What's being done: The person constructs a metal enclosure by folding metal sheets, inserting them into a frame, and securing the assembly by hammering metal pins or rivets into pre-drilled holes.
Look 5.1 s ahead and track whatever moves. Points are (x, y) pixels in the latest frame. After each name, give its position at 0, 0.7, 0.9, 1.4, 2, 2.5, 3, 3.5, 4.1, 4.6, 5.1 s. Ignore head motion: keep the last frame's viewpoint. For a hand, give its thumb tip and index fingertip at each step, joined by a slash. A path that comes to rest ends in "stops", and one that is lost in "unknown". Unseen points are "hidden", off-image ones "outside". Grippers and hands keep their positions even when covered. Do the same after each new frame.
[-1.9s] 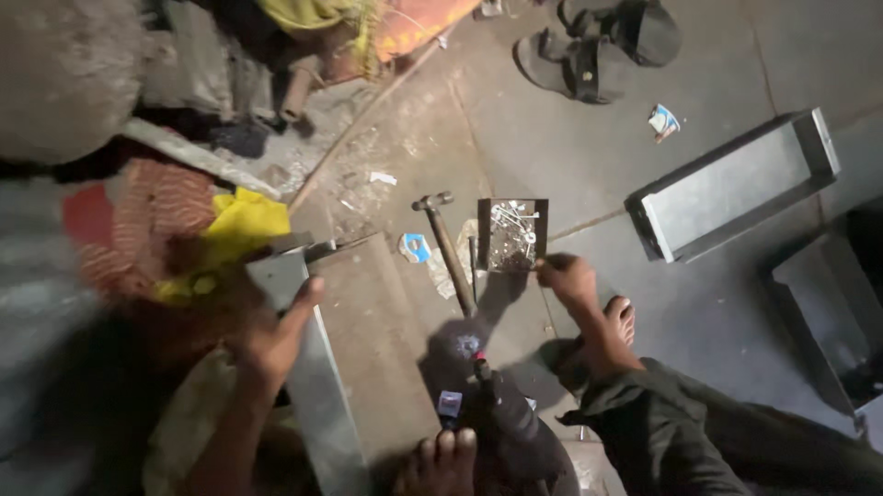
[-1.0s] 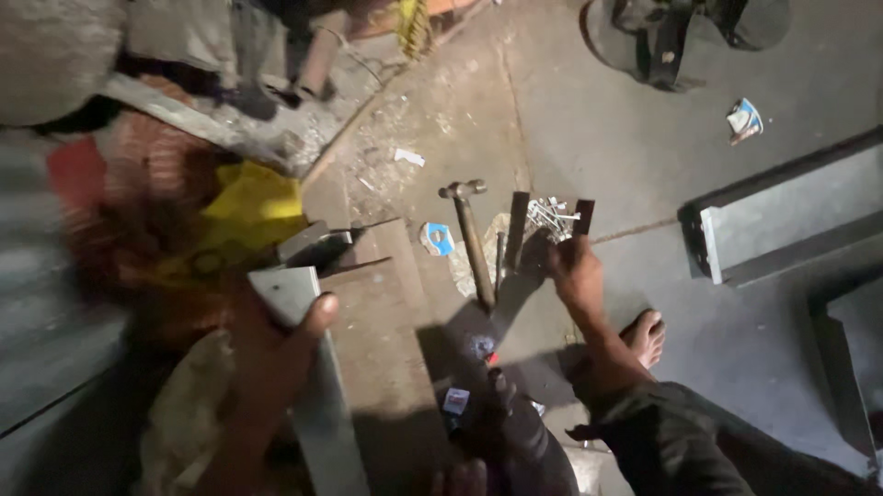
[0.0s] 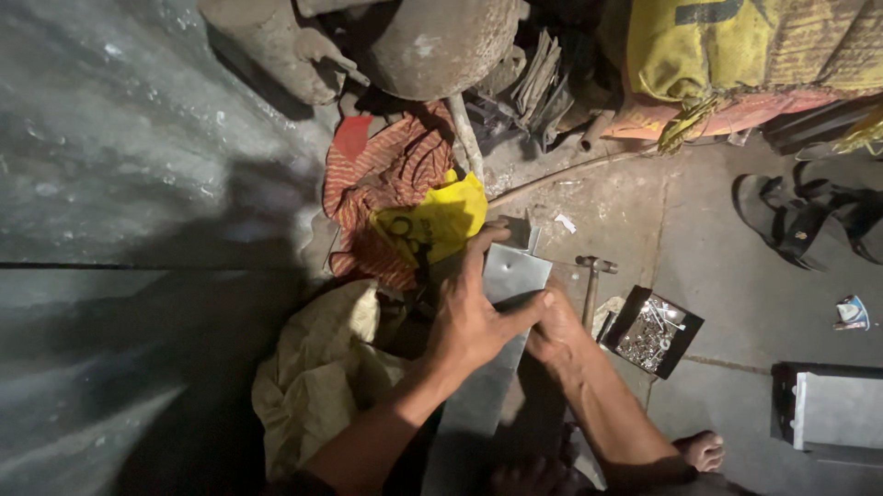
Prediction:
folded sheet metal tray: (486, 375) (482, 375) (481, 376) (485, 376) (488, 367) (481, 384) (482, 387) (478, 381) (478, 368) (422, 269) (421, 304)
ball-peen hammer: (590, 296) (590, 296) (590, 296) (590, 296) (622, 305) (584, 342) (669, 373) (560, 338) (601, 341) (585, 433) (585, 433)
small metal rivet: (569, 280) (505, 265) (503, 264) hidden hidden (506, 269) (506, 269) (506, 269) (506, 269) hidden hidden
left hand: (548, 299)/(503, 230) (548, 299)/(501, 229) (543, 299)/(495, 233) (528, 303)/(496, 269) (532, 302)/(500, 267) (529, 334)/(484, 258) (540, 335)/(519, 271) (531, 334)/(489, 252) (519, 323)/(469, 269) (412, 317)/(392, 257) (323, 325)/(333, 264)
right hand: (515, 275)/(498, 263) (515, 275)/(501, 256) (541, 269)/(506, 260) (619, 274)/(587, 280) (613, 326)/(621, 335) (593, 408)/(595, 411) (604, 416)/(589, 408) (584, 382)/(593, 384) (594, 372)/(595, 395) (585, 275)/(557, 280) (495, 290)/(499, 251)

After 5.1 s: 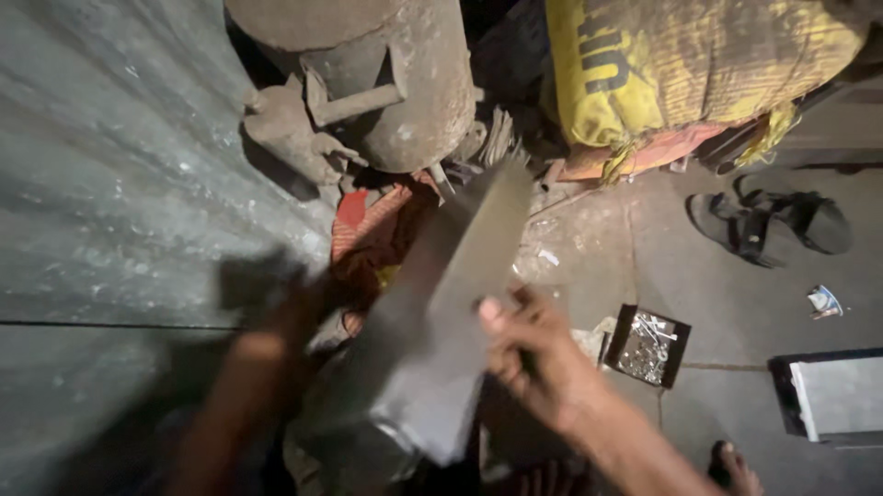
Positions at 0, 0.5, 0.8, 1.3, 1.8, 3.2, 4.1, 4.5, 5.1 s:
folded sheet metal tray: (430, 331) (469, 397) (488, 398) (487, 414) (489, 381) (492, 402) stops
ball-peen hammer: (604, 451) (604, 451) (604, 451) (604, 451) (604, 451) (654, 412) (603, 395) (602, 368) (578, 325)
thin metal punch: (598, 363) (598, 363) (598, 363) (598, 363) (607, 354) (627, 405) (451, 258) (468, 262) (502, 295)
left hand: (348, 367)/(352, 313) (507, 349)/(449, 295) (523, 337)/(468, 293) (518, 342)/(465, 304) (514, 358)/(465, 319) (611, 399)/(618, 405) (469, 269)/(452, 252) (481, 274)/(471, 268) (490, 308)/(502, 299)
right hand: (488, 309)/(489, 281) (464, 458)/(474, 438) (508, 403)/(523, 415) (528, 389)/(536, 411) (597, 367)/(598, 367) (674, 472)/(640, 453) (603, 425)/(599, 423) (619, 414)/(612, 382) (635, 439)/(604, 367)

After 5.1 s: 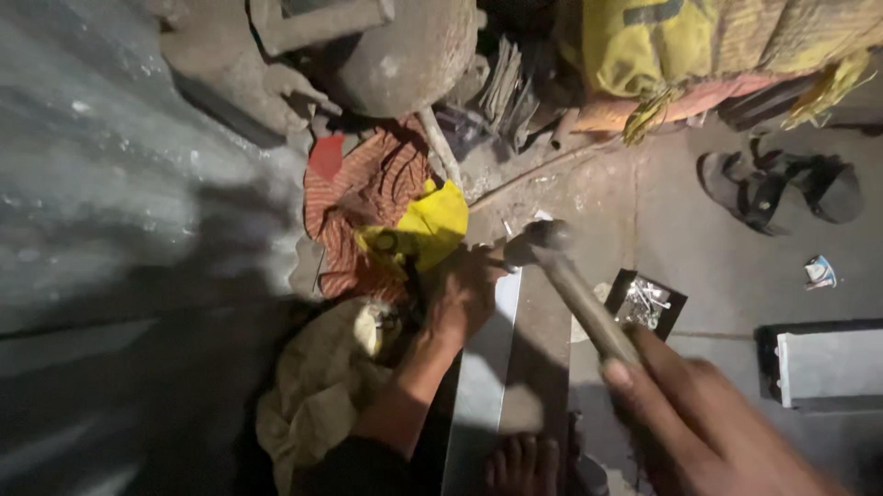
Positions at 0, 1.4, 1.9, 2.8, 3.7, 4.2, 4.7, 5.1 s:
folded sheet metal tray: (483, 372) (483, 372) (483, 372) (483, 372) (483, 372) (483, 372) (478, 358) (439, 362)
ball-peen hammer: (586, 306) (567, 303) (540, 195) (564, 307) (604, 288) (675, 310) (607, 308) (591, 315)
thin metal punch: (497, 259) (497, 258) (487, 243) (487, 259) (493, 256) (493, 252) (611, 285) (609, 294)
left hand: (484, 272)/(497, 263) (494, 266)/(503, 259) (490, 248)/(484, 245) (493, 263)/(503, 252) (484, 261)/(494, 249) (480, 258)/(478, 257) (526, 284)/(481, 232) (487, 304)/(443, 250)
right hand: (641, 435)/(613, 355) (593, 362)/(608, 366) (515, 247)/(537, 246) (614, 396)/(623, 361) (615, 354)/(615, 342) (630, 371)/(639, 343) (587, 315)/(598, 311) (610, 305)/(621, 305)

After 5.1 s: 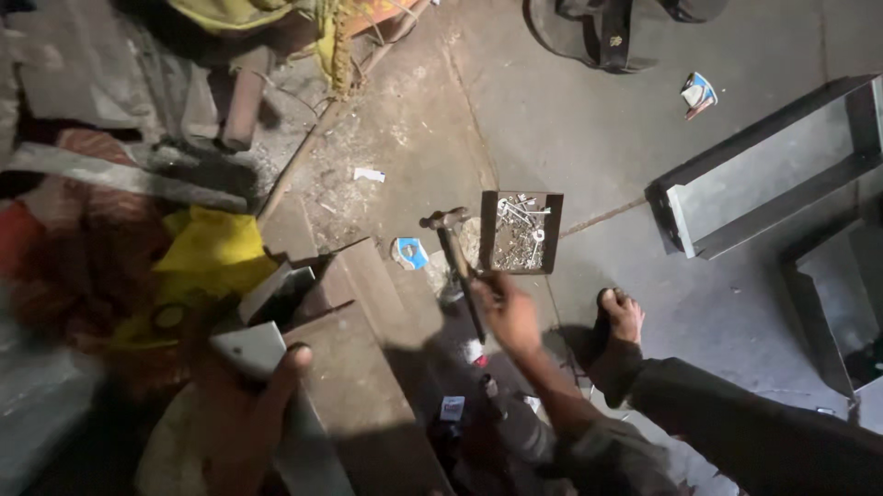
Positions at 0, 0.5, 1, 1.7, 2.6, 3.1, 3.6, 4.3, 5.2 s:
folded sheet metal tray: (297, 427) (301, 440) (327, 429) (313, 490) (322, 476) (338, 457) (332, 446) (360, 419) (377, 403)
ball-peen hammer: (459, 269) (458, 275) (458, 275) (458, 275) (458, 275) (458, 275) (457, 263) (480, 331) (384, 323)
thin metal punch: (444, 273) (447, 288) (450, 303) stops
small metal rivet: hidden hidden (411, 268) (285, 328) (283, 332) hidden hidden hidden hidden
left hand: (305, 358)/(218, 316) (305, 358)/(227, 309) (307, 334)/(231, 301) (294, 417)/(163, 391) (301, 405)/(183, 374) (319, 381)/(253, 373) (313, 361)/(248, 360) (337, 334)/(278, 313) (363, 361)/(285, 311)
right hand: (464, 266)/(480, 253) (512, 233)/(515, 212) (428, 271)/(421, 257) (309, 337)/(284, 323) (314, 333)/(283, 328) (352, 324)/(341, 338) (446, 278)/(476, 259) (509, 414)/(503, 385) (431, 382)/(452, 367)

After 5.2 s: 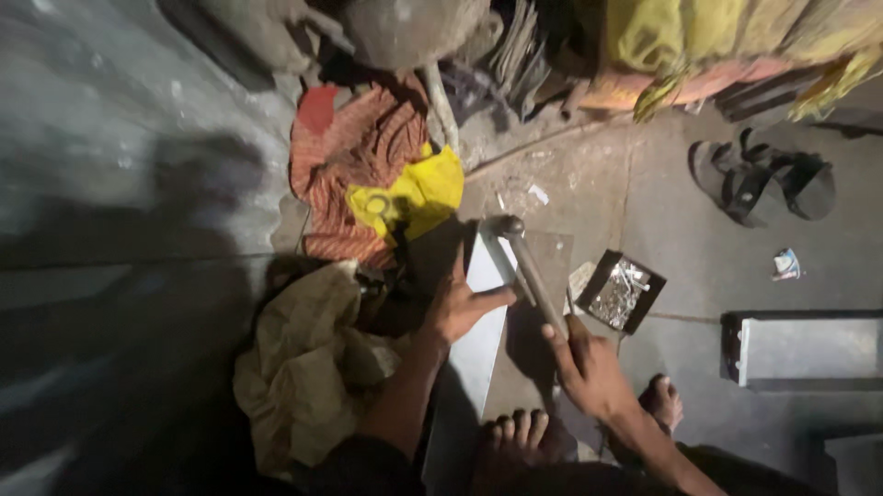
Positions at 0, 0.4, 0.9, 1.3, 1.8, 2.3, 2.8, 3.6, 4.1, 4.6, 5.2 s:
folded sheet metal tray: (472, 351) (470, 348) (470, 347) (466, 341) (391, 250) (765, 259) (545, 316) (520, 326) (512, 347) (524, 345) (524, 345)
ball-peen hammer: (534, 282) (529, 279) (642, 309) (591, 284) (573, 403) hidden hidden (567, 410) (567, 410) (567, 410) (565, 380)
thin metal punch: (570, 306) (570, 306) (570, 306) (570, 306) (570, 306) (570, 306) (570, 306) (570, 306) (570, 306) (572, 272) (491, 213)
left hand: (512, 297)/(459, 242) (518, 295)/(459, 239) (515, 293)/(466, 241) (513, 289)/(458, 238) (412, 270)/(357, 185) (662, 87)/(650, 30) (525, 203)/(508, 168) (519, 226)/(509, 218) (516, 235)/(507, 220) (605, 315)/(599, 303) (562, 238)/(547, 220)
right hand: (557, 337)/(563, 343) (563, 338)/(566, 336) (587, 356)/(577, 360) (587, 329)/(584, 345) (570, 333)/(581, 313) outside/(606, 388) (542, 358)/(592, 305) (515, 353)/(557, 312) (565, 315)/(568, 302) (569, 256)/(573, 256) (557, 367)/(569, 346)

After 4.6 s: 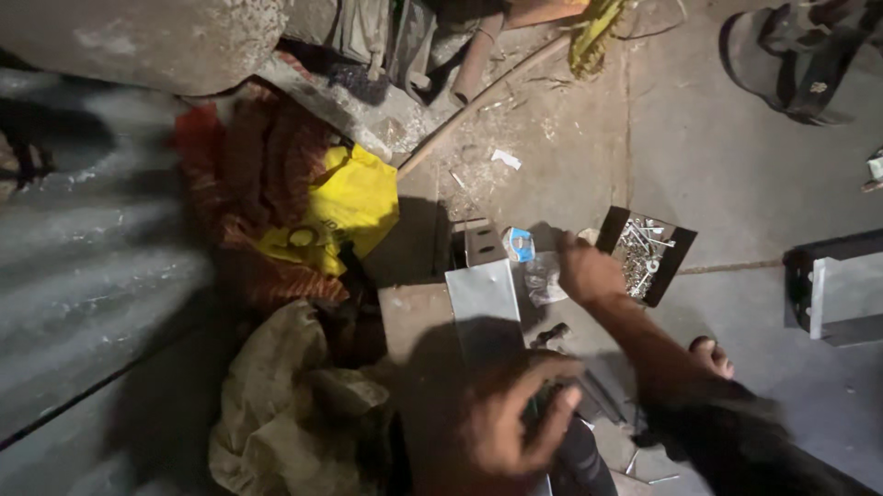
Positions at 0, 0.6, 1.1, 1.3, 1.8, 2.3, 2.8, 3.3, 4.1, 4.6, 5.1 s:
folded sheet metal tray: (494, 365) (494, 365) (494, 365) (494, 365) (494, 365) (494, 365) (494, 365) (494, 365) (472, 368) (468, 369) (488, 381)
ball-peen hammer: (586, 375) (590, 352) (586, 333) (642, 309) (810, 375) (629, 323) outside (725, 314) (544, 255) (546, 263) (546, 263)
thin metal punch: (567, 248) (405, 255) (434, 231) (443, 220) (516, 222) (509, 245) (521, 226) (519, 241) (553, 277) (572, 298) (572, 298)
left hand: (566, 389)/(563, 361) (486, 298)/(467, 267) (471, 263)/(461, 257) (475, 256)/(469, 249) (506, 259)/(511, 248) (498, 270)/(518, 259) (502, 265)/(518, 249) (492, 266)/(502, 243) (473, 335)/(463, 312) (467, 346)/(462, 333) (497, 343)/(486, 321)
right hand: (555, 238)/(563, 232) (567, 359)/(581, 328) (591, 361)/(608, 353) (672, 383)/(663, 378) outside/(734, 455) outside/(694, 439) (679, 464)/(702, 411) (702, 465)/(695, 435) (534, 281)/(567, 257) (618, 270)/(620, 252) (664, 327)/(658, 325)

